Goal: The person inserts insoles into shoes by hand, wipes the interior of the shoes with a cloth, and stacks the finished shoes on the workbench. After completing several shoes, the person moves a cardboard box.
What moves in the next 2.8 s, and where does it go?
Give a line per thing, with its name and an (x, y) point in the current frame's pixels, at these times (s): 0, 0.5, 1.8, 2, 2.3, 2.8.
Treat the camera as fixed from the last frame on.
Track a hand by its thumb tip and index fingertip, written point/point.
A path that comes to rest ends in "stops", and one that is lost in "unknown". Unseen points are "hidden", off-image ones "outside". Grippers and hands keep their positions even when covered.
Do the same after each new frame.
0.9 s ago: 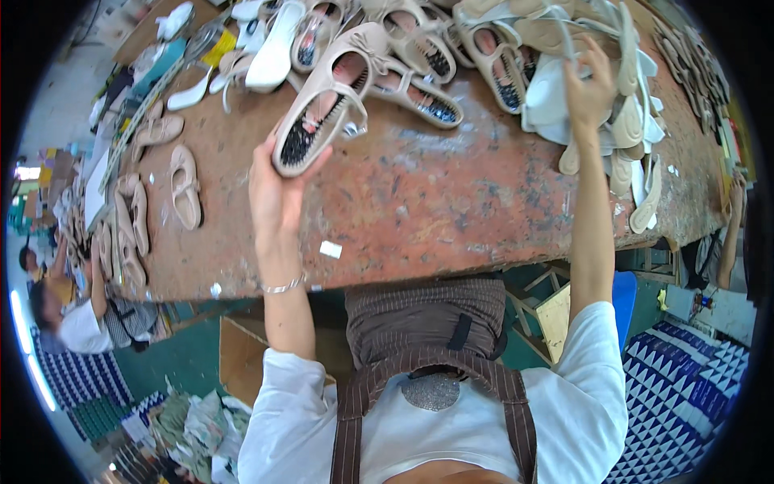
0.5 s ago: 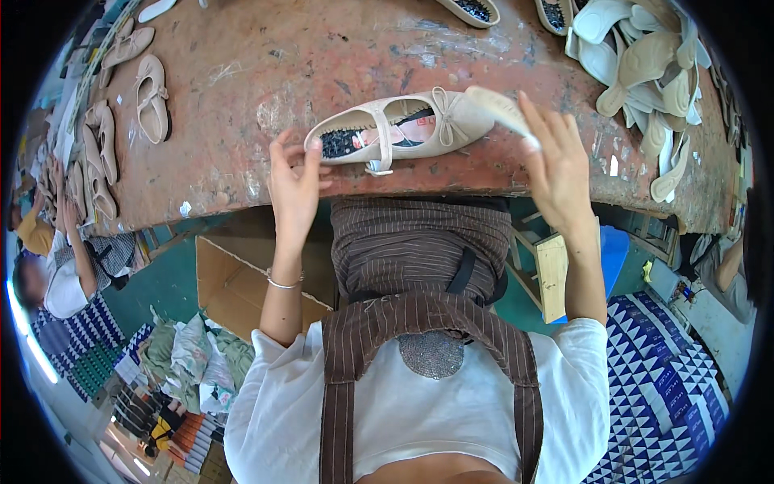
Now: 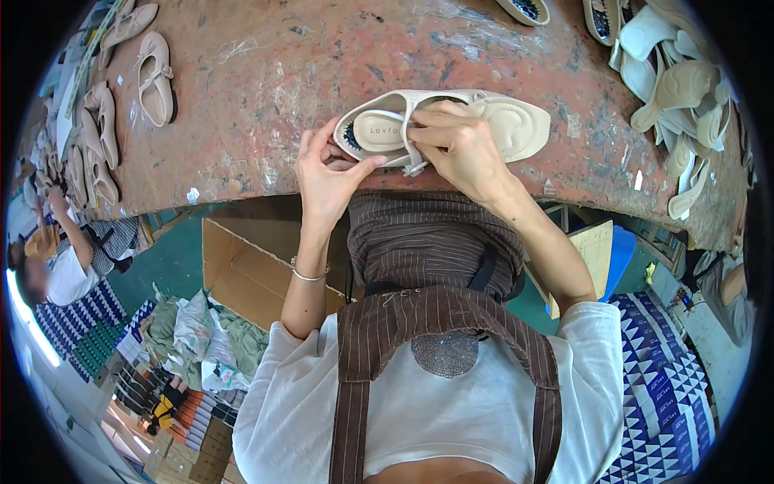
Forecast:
beige ballet flat with bow and strap: (423, 123) (417, 129) (457, 100) (462, 98) (463, 96) (365, 96)
beige insole: (466, 129) (454, 134) (453, 96) (458, 93) hidden hidden
left hand: (380, 156)/(344, 119) (352, 121)/(352, 125) (471, 191)/(475, 156) (472, 193)/(475, 159) (471, 195)/(474, 165) (390, 184)/(378, 152)
right hand: (420, 144)/(408, 135) (410, 155)/(395, 142) (473, 111)/(462, 78) (472, 109)/(469, 73) (456, 111)/(458, 83) (472, 116)/(433, 97)

